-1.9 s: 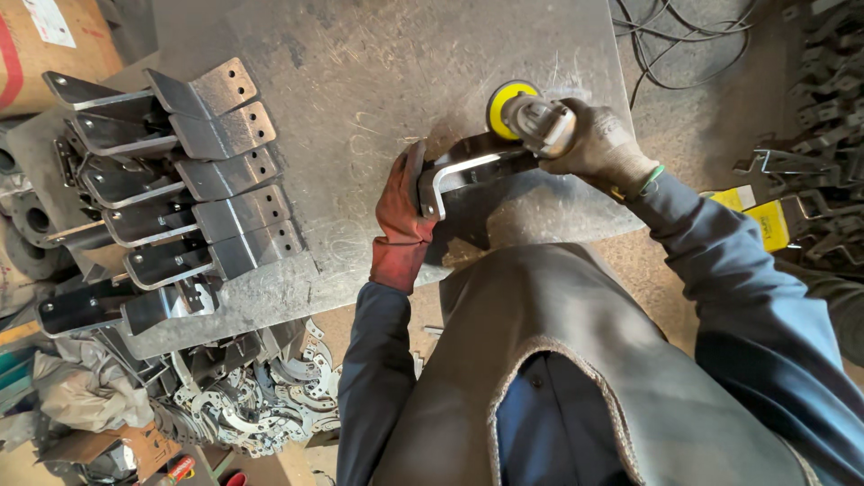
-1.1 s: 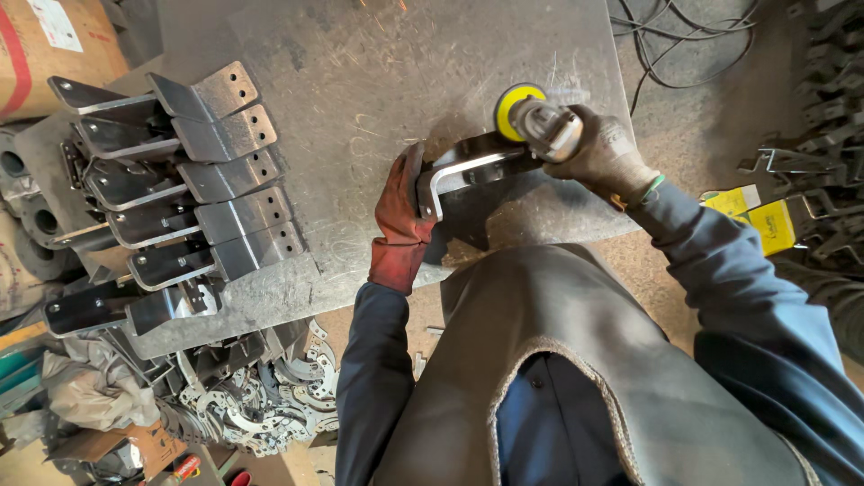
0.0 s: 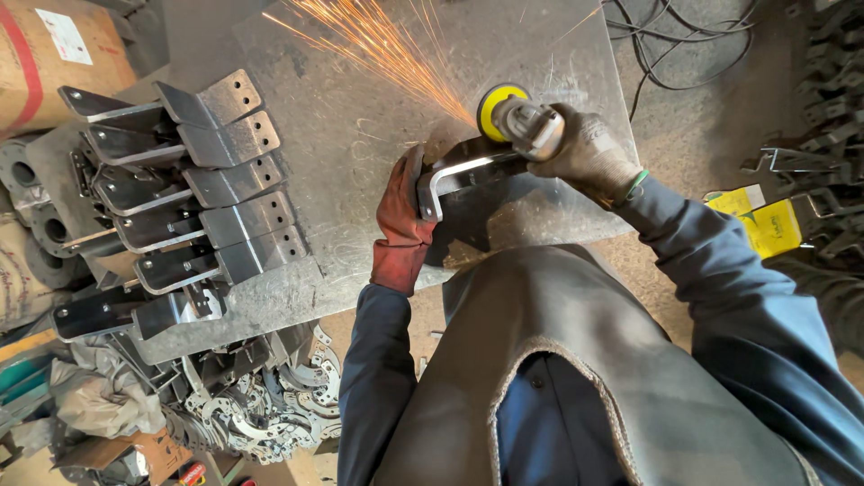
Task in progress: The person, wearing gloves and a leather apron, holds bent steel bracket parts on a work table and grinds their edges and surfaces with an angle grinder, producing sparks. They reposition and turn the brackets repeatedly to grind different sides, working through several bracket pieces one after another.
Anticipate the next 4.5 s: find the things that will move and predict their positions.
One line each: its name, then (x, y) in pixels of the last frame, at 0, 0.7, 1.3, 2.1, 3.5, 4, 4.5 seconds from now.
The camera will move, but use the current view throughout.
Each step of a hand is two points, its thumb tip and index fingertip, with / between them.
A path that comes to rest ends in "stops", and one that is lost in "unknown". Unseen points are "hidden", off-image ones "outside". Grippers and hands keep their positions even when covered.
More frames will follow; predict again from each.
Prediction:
angle grinder with yellow disc: (536, 130) (591, 125) (527, 127) (571, 174) (570, 164) (547, 198) (546, 232)
left hand: (440, 190)/(414, 147) (438, 185)/(414, 142) (440, 180)/(414, 140) (435, 177)/(416, 139) (566, 230)/(607, 221) (521, 263)/(545, 265) (499, 294)/(501, 304)
right hand: (533, 169)/(543, 109) (569, 157)/(588, 122) (531, 167)/(530, 115) (563, 209)/(556, 178) (556, 186)/(559, 146) (529, 245)/(563, 200) (524, 257)/(563, 222)

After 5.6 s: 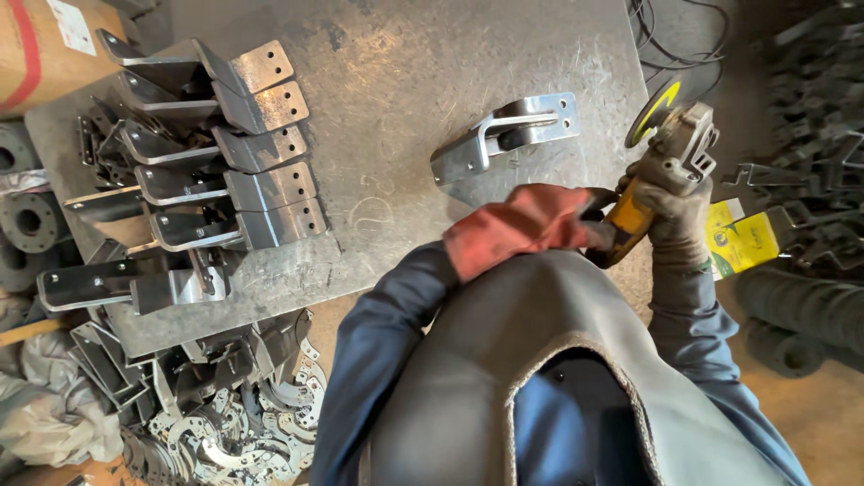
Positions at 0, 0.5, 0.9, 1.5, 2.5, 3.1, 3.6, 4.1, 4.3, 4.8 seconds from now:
angle grinder with yellow disc: (667, 170) (688, 182) (687, 187) (691, 187) (677, 189) (655, 189) (626, 188) (650, 182) (664, 182) (680, 178)
bent steel bracket with rib: (502, 132) (520, 125) (518, 152) (511, 171) (496, 144) (494, 152) (492, 154) (497, 148) (499, 146) (485, 137)
left hand: (621, 203)/(630, 209) (480, 108)/(491, 90) (542, 199)/(535, 146) (522, 222)/(525, 189) (529, 186)/(531, 142) (442, 127)/(455, 135) (452, 144)/(454, 132) (443, 141)/(454, 153) (451, 133)/(457, 156) (464, 133)/(473, 159)
right hand: (651, 183)/(651, 152) (662, 190)/(669, 166) (663, 197)/(671, 169) (669, 204)/(682, 166) (651, 202)/(660, 181) (631, 205)/(636, 182) (608, 207)/(612, 177) (628, 203)/(631, 178) (641, 201)/(645, 176) (651, 195)/(660, 170)

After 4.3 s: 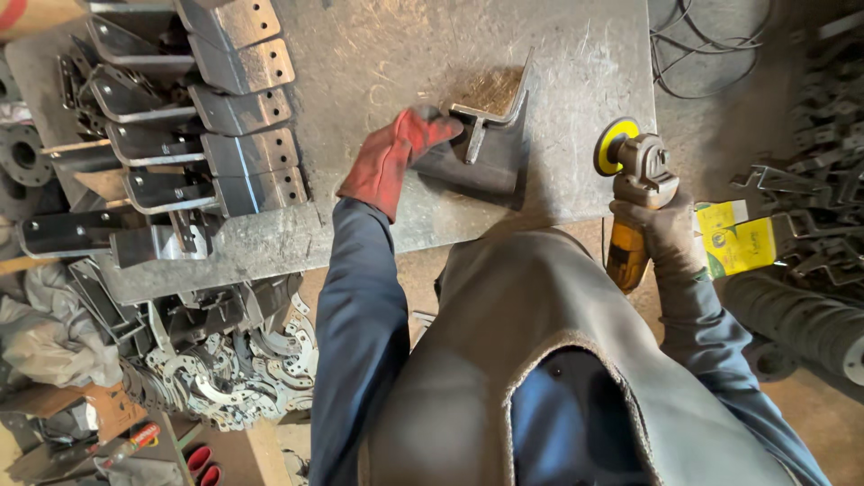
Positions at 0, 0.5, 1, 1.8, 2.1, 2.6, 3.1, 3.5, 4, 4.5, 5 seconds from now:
angle grinder with yellow disc: (643, 190) (659, 189) (610, 167) (515, 82) (472, 91) (442, 97) (455, 94) (510, 82) (528, 86) (557, 63) (581, 75)
bent steel bracket with rib: (481, 132) (468, 120) (485, 134) (453, 130) (448, 131) (442, 133) (444, 133) (446, 131) (452, 127) (470, 126) (482, 123)
left hand: (408, 129)/(419, 150) (425, 128)/(437, 154) (497, 159)/(500, 184) (407, 146)/(422, 164) (388, 145)/(407, 160) (378, 141)/(401, 151) (380, 142)/(406, 149) (385, 147)/(412, 151) (396, 148)/(425, 149) (416, 157)/(446, 156) (435, 161)/(464, 158)
right hand: (616, 207)/(625, 182) (627, 203)/(641, 177) (574, 181)/(593, 155) (506, 119)/(538, 62) (465, 120)/(482, 68) (450, 125)/(446, 74) (458, 125)/(466, 75) (506, 118)/(526, 65) (515, 125)/(543, 66) (531, 96)/(547, 69) (552, 108)/(564, 82)

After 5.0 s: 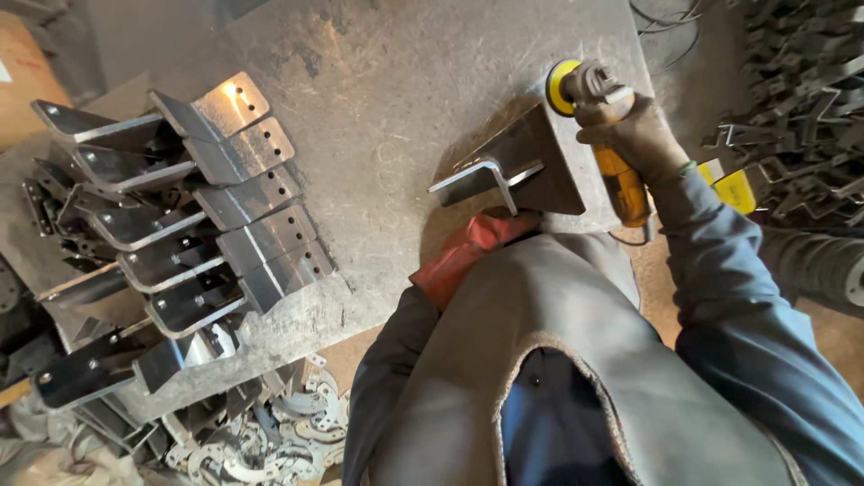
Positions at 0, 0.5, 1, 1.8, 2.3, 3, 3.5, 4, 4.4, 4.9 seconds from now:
angle grinder with yellow disc: (603, 105) (550, 117) (542, 116) (556, 157) (541, 116) (556, 154) (558, 95) (558, 151) (575, 154) (581, 198)
bent steel bracket with rib: (517, 169) (512, 176) (508, 182) (508, 182) (506, 183) (505, 187) (509, 177) (507, 184) (503, 184) (505, 170)
left hand: (518, 233)/(536, 219) (507, 242)/(528, 226) (450, 274)/(466, 237) (396, 213)/(408, 188) (429, 227)/(419, 198) (434, 233)/(411, 204) (434, 231)/(426, 214) (435, 234)/(420, 208) (433, 236)/(417, 203) (415, 169)/(425, 139)
right hand: (581, 140)/(586, 113) (548, 152)/(570, 90) (542, 152)/(559, 92) (560, 188)/(571, 130) (539, 145)/(560, 88) (565, 178)/(570, 125) (565, 126)/(577, 74) (564, 184)/(570, 125) (564, 191)/(594, 134) (566, 234)/(596, 183)

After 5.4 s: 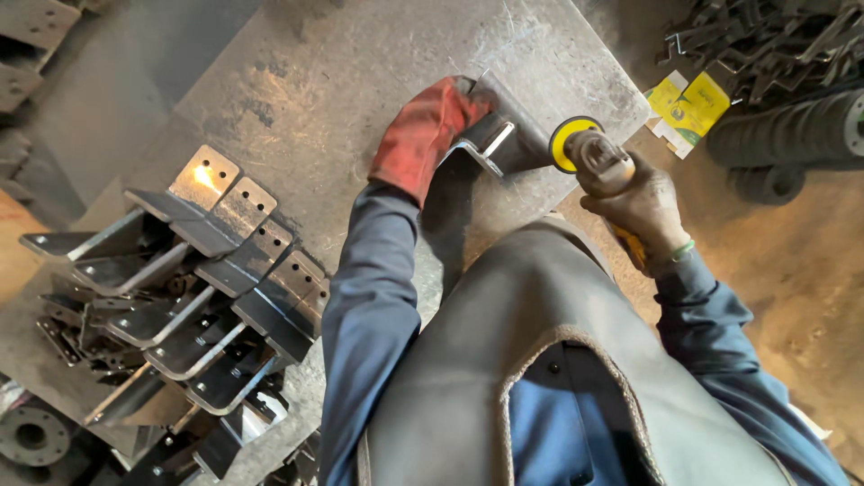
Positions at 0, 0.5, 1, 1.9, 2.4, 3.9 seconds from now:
angle grinder with yellow disc: (605, 167) (607, 160) (514, 123) (520, 111) (531, 101) (536, 76)
bent steel bracket with rib: (494, 135) (480, 136) (465, 139) (463, 137) (464, 139) (466, 152)
left hand: (466, 114)/(476, 111) (448, 125)/(456, 133) (441, 137)/(445, 138) (442, 140)/(441, 132) (443, 142)/(440, 129) (448, 144)/(426, 125)
right hand: (582, 200)/(607, 154) (578, 187)/(611, 148) (511, 157)/(530, 105) (513, 146)/(540, 88) (518, 138)/(553, 77) (536, 111)/(536, 48)

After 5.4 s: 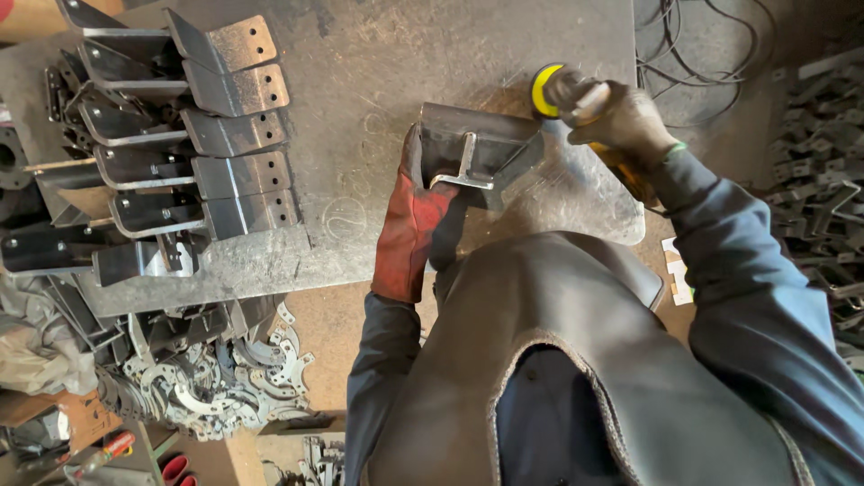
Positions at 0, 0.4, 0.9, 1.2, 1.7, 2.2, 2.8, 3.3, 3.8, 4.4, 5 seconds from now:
angle grinder with yellow disc: (586, 103) (627, 127) (686, 165) (663, 172) (669, 183) (665, 198) (647, 220) (579, 224) (541, 222) (564, 215) (568, 207)
bent steel bracket with rib: (471, 153) (478, 154) (513, 146) (501, 152) (520, 158) (502, 189) (490, 187) (484, 183) (471, 198) (480, 192) (477, 195)
left hand: (455, 186)/(426, 127) (449, 118)/(440, 73) (460, 172)/(478, 132) (495, 181)/(493, 157) (525, 192)/(512, 165) (485, 244)/(440, 173) (475, 245)/(447, 194) (453, 249)/(439, 190) (451, 250)/(430, 196) (453, 254)/(435, 195) (460, 254)/(439, 196)
right hand: (563, 137)/(576, 94) (599, 156)/(612, 120) (651, 186)/(667, 160) (629, 196)/(639, 175) (635, 205)/(646, 184) (632, 218)/(643, 193) (613, 239)/(631, 215) (566, 255)/(594, 201) (548, 242)/(559, 204) (560, 242)/(581, 193) (559, 235)/(587, 187)

